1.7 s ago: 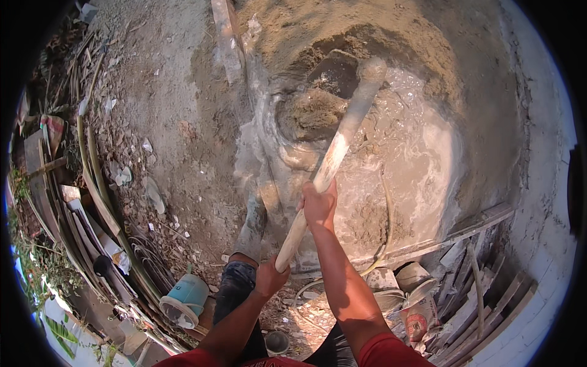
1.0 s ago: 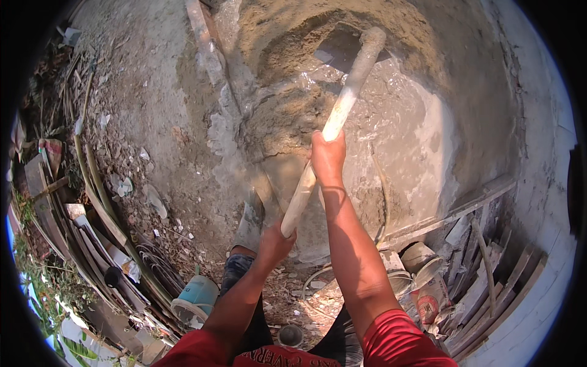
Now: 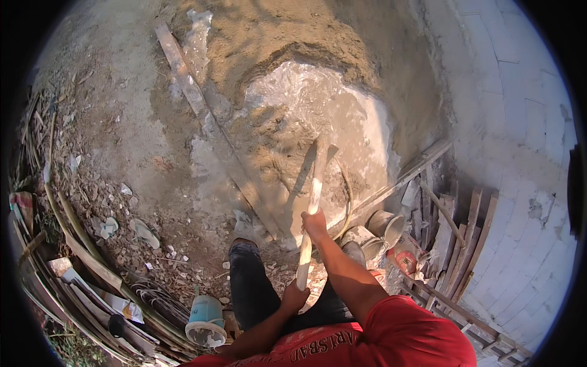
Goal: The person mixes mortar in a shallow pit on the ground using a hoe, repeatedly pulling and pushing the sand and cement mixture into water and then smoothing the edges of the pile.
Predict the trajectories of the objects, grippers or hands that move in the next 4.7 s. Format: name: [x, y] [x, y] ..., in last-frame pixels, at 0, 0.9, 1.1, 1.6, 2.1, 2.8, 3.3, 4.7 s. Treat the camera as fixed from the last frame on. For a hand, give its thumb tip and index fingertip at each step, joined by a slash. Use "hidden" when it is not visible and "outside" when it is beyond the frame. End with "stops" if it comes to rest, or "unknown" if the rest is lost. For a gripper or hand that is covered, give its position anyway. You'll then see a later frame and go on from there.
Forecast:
wooden-handled hoe: [316, 193] [358, 115] [353, 138] [359, 114] [381, 75] [368, 125] [321, 145] [306, 96]
left hand: [309, 285]/[300, 279] [337, 192]/[328, 190] [335, 227]/[325, 223] [334, 187]/[328, 186] [334, 150]/[326, 148] [325, 208]/[315, 203] [255, 225]/[244, 218] [295, 207]/[286, 206]
right hand: [304, 210]/[309, 208] [344, 119]/[347, 121] [348, 151]/[350, 152] [351, 123]/[355, 128] [372, 80]/[374, 85] [356, 132]/[357, 136] [301, 152]/[302, 155] [293, 117]/[297, 118]

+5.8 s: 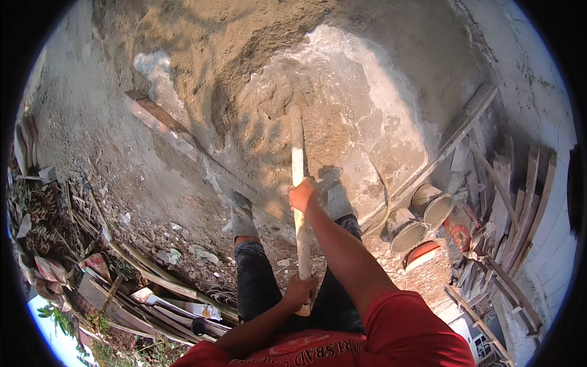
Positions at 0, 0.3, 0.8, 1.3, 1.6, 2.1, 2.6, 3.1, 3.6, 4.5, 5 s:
wooden-handled hoe: [298, 174] [314, 207] [315, 134] [345, 133] [380, 129] [314, 165] [297, 149] [339, 48] [330, 129] [322, 93] [300, 145]
left hand: [319, 279]/[315, 282] [259, 315]/[253, 305] [299, 252]/[293, 247] [301, 241]/[296, 232] [324, 235]/[321, 222] [295, 283]/[288, 282] [329, 253]/[325, 255] [327, 174]/[320, 166] [328, 254]/[322, 248] [304, 221]/[299, 218] [312, 270]/[304, 266]
right hand: [292, 186]/[299, 185] [288, 226]/[291, 228] [297, 159]/[303, 159] [327, 150]/[334, 149] [359, 141]/[364, 142] [298, 186]/[308, 184] [291, 164]/[296, 163] [317, 58]/[329, 60] [318, 159]/[324, 155] [299, 127]/[307, 126] [289, 179]/[297, 172]

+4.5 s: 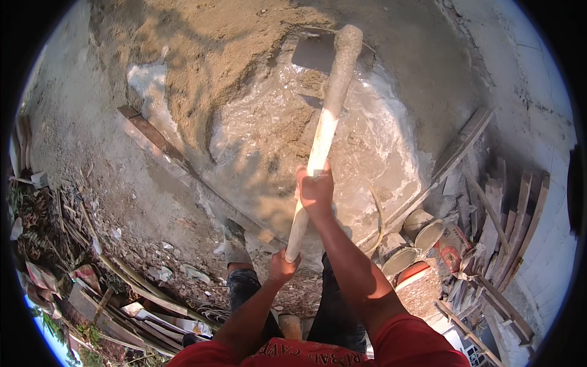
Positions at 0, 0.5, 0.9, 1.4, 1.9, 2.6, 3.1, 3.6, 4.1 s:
wooden-handled hoe: [326, 128] [294, 180] [236, 120] [312, 163] [287, 216] [237, 136] [345, 192] [316, 212] [285, 177]
left hand: [301, 255]/[296, 251] [307, 300]/[299, 295] [286, 227]/[282, 229] [311, 280]/[305, 272] [260, 319]/[252, 311] [281, 241]/[277, 244] [364, 305]/[356, 306] [284, 304]/[279, 298] [302, 279]/[297, 278]
right hand: [302, 167]/[309, 164] [287, 214]/[295, 207] [237, 133]/[248, 127] [300, 191]/[307, 186] [266, 242]/[273, 239] [233, 158]/[243, 150] [336, 218]/[341, 209] [297, 227]/[299, 227] [280, 199]/[291, 193]

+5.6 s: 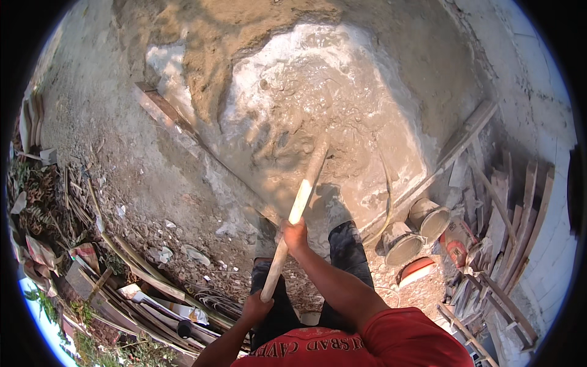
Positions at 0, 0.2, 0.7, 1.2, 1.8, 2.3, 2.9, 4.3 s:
wooden-handled hoe: [302, 200] [305, 156] [294, 116] [324, 112] [317, 111] stops
yellow water hose: [388, 197] [388, 197] [380, 185] [404, 237] [401, 309] [403, 318] [384, 352] outside
left hand: [274, 300]/[266, 294] [298, 261]/[291, 257] [273, 213]/[257, 210] [315, 201]/[313, 171] [382, 292]/[385, 267] [355, 240]/[361, 223] [303, 214]/[313, 202] outside
right hand: [282, 222]/[288, 220] [290, 174]/[297, 174] [381, 191]/[386, 193] [391, 252]/[394, 251] [356, 221]/[365, 209] [356, 229]/[358, 219] [323, 250]/[340, 239] outside

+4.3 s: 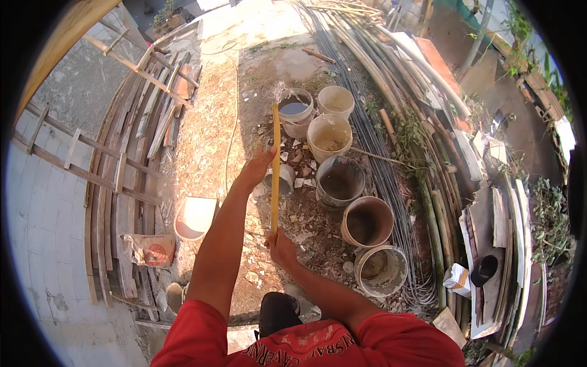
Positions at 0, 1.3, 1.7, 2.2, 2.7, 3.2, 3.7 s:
yellow water hose: [275, 188] [227, 75] [141, 182] [141, 182] [141, 182] hidden hidden
left hand: [275, 147]/[265, 150] [242, 232]/[245, 240] [237, 194]/[240, 199] [218, 298]/[222, 298] [278, 286]/[277, 289] [232, 262]/[244, 253] [226, 276]/[225, 264]
right hand: [268, 233]/[274, 235] [299, 115]/[309, 112] [279, 178]/[284, 176] [252, 169]/[253, 167] [198, 194]/[200, 192] [172, 207]/[178, 203] [152, 256]/[152, 253]

